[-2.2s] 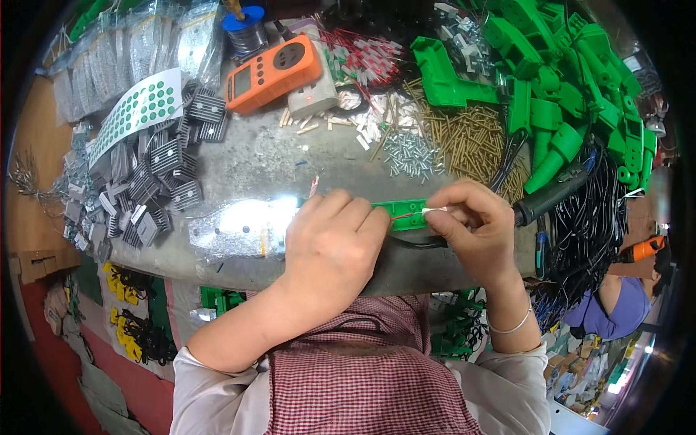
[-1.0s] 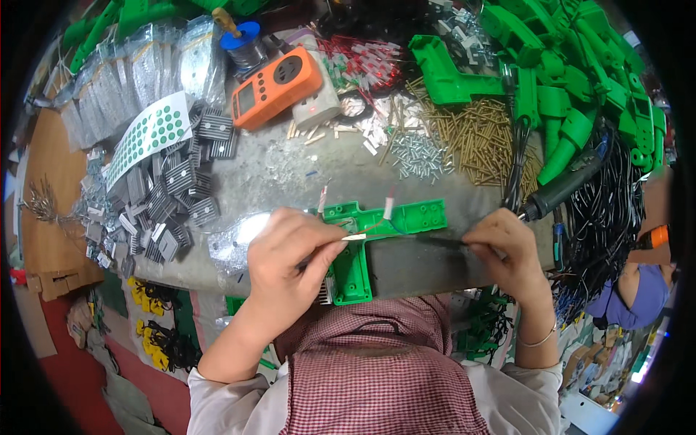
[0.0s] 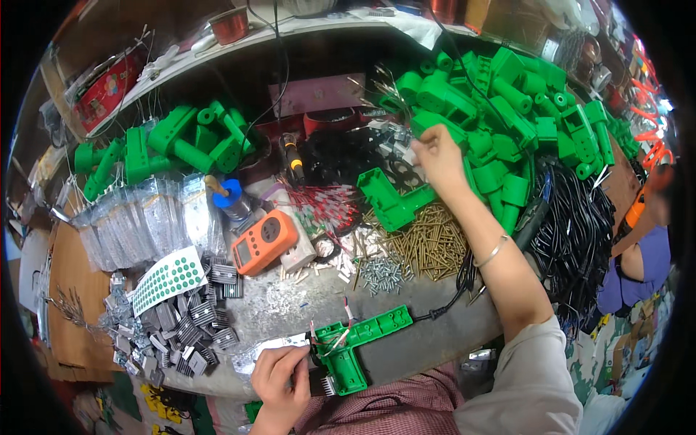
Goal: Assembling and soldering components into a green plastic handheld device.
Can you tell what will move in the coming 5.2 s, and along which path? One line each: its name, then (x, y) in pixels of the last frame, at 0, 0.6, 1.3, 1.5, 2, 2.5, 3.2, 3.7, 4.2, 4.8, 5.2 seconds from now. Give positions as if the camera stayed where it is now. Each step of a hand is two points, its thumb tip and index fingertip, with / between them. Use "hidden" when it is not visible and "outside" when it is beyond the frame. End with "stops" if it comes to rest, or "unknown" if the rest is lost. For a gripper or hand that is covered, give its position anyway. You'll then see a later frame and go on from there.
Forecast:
small metal and white switch: (413, 150) hidden hidden hidden hidden hidden hidden hidden hidden hidden (428, 343)
left hand: (302, 360)/(304, 349) (340, 362)/(354, 334) (301, 386)/(286, 351) (322, 379)/(298, 326) (306, 373)/(294, 333) (297, 374)/(282, 361) (311, 372)/(300, 331) (307, 371)/(301, 333) (306, 370)/(301, 328) (307, 370)/(302, 329) (311, 372)/(311, 342)
right hand: (412, 144)/(417, 133) (420, 378)/(392, 346) (453, 359)/(427, 347) (442, 352)/(414, 340) (415, 362)/(389, 342) (413, 354)/(388, 342) (410, 361)/(383, 355) (392, 357)/(371, 350) (385, 376)/(360, 352) (372, 362)/(357, 347) (368, 377)/(340, 352)

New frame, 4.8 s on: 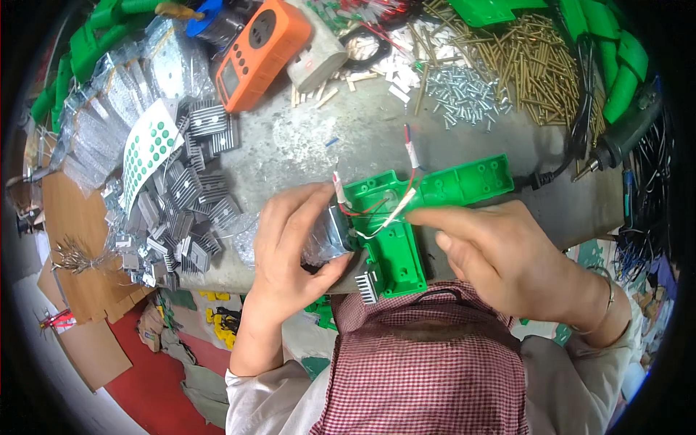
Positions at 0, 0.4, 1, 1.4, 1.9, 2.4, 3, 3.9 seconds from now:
green device housing with wrapped metal blade: (382, 207) (381, 208) (392, 200) (367, 197) (381, 206) (385, 201) stops
small metal and white switch: hidden (523, 234) (518, 224) (460, 216) (414, 344) (422, 320) (418, 315) (407, 254)
left hand: (340, 252)/(330, 190) (346, 255)/(344, 212) (347, 235)/(350, 225) (317, 233)/(324, 201) (340, 239)/(341, 198) (399, 316)/(407, 296) (395, 303)/(401, 295) (410, 290)/(401, 283)
right hand: (442, 256)/(419, 224) (428, 272)/(391, 228) (417, 251)/(386, 221) (382, 246)/(363, 209) (400, 338)/(388, 251) (428, 333)/(422, 248) (448, 315)/(452, 286) (438, 263)/(401, 237)

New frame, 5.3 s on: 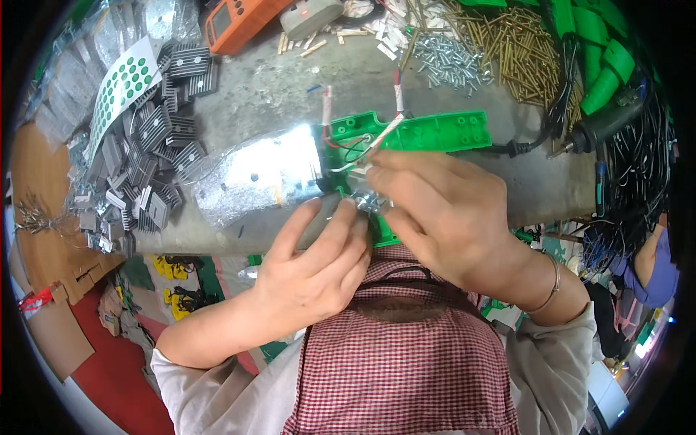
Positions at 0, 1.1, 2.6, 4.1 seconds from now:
small metal and white switch: (368, 196) (380, 206) (373, 211) (382, 187)
left hand: (354, 257)/(354, 238) (357, 231)/(364, 183) (359, 226)/(375, 185) (376, 228)/(377, 183)
right hand: (395, 209)/(379, 182) (395, 224)/(383, 185) (375, 251)/(377, 240) (418, 139)/(422, 130)

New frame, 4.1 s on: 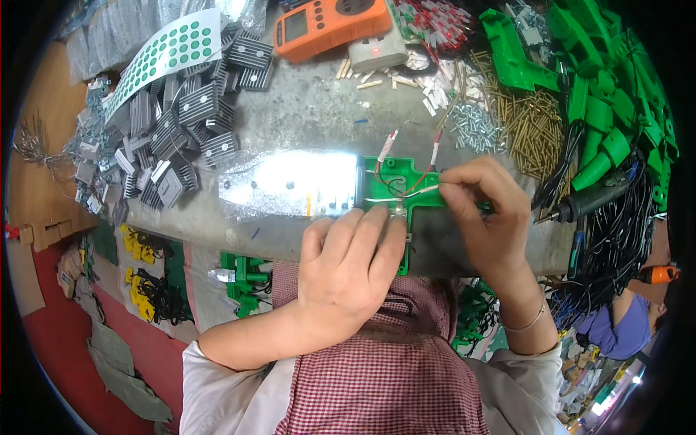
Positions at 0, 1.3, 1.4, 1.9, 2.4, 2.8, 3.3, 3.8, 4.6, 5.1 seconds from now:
black and orange soldering iron: hidden outside outside (565, 70) (494, 147) (489, 149) (487, 148) stops
thin silver solder wire: hidden hidden hidden (235, 130) (211, 182) (215, 180) (224, 175) (226, 171) (347, 216) (343, 133)
left hand: (384, 256)/(401, 217) (387, 263)/(395, 242) (386, 268)/(393, 246) (244, 166)/(246, 159) (320, 208)/(335, 189) (319, 213)/(343, 190) (334, 226)/(345, 197) (338, 224)/(348, 199) (330, 184)/(344, 161) (397, 180)/(393, 182)
right hand: (442, 188)/(448, 181) (481, 6)/outside outside (601, 64)/(589, 46) (528, 108)/(508, 120) (525, 110)/(506, 122) (520, 108)/(504, 121) (521, 109)/(504, 119) (515, 108)/(501, 122) (512, 105)/(501, 120)

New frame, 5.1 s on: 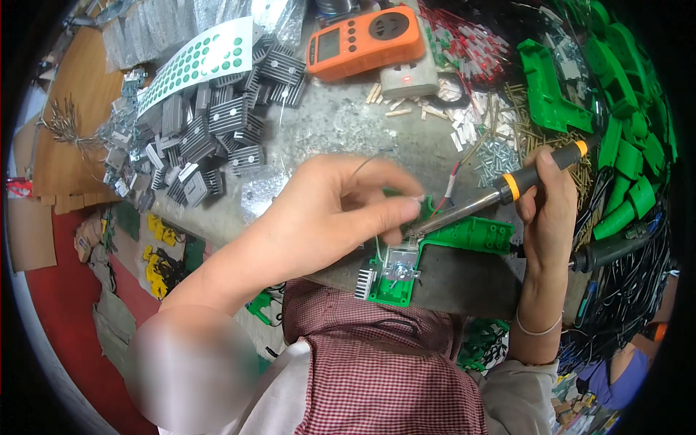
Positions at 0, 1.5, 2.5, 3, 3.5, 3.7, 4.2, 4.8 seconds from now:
black and orange soldering iron: (509, 187) (528, 194) (534, 196) (533, 197) (532, 196) (532, 196) (532, 193) (520, 188)
thin silver solder wire: (364, 163) (267, 146) (267, 146) (267, 145) (268, 145) (269, 145) (264, 142) (242, 175)
left hand: (411, 217)/(408, 217) (397, 221)/(408, 207) (395, 221)/(407, 208) (395, 224)/(407, 209) (395, 225)/(406, 210) (394, 225)/(405, 210) (391, 229)/(403, 213) (349, 236)/(376, 217)
right hand: (542, 147)/(528, 162) (565, 157)/(548, 165) (573, 161)/(556, 168) (571, 160)/(557, 169) unknown

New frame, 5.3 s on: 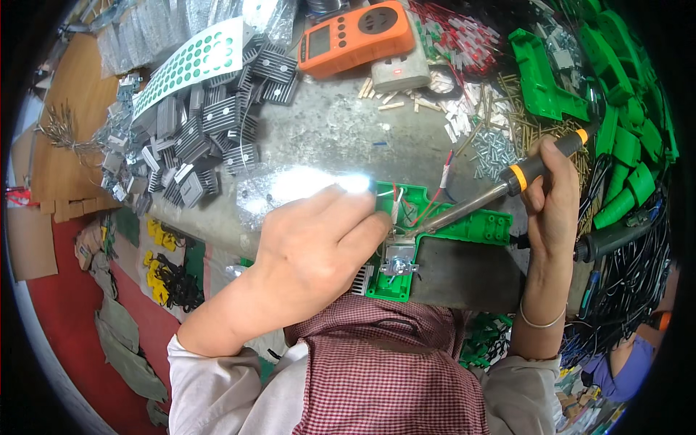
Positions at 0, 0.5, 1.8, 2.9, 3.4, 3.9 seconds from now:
black and orange soldering iron: (514, 178) (514, 177) (510, 179) (529, 179) (522, 182) (533, 181)
left hand: (362, 231)/(378, 220) (366, 235)/(386, 222) (443, 147)/(440, 158) (408, 213)/(417, 206) stops
right hand: (547, 139)/(532, 154) (545, 138)/(531, 152) (541, 140)/(529, 154) (561, 143)/(546, 156) (555, 143)/(541, 156) (565, 144)/(552, 154)

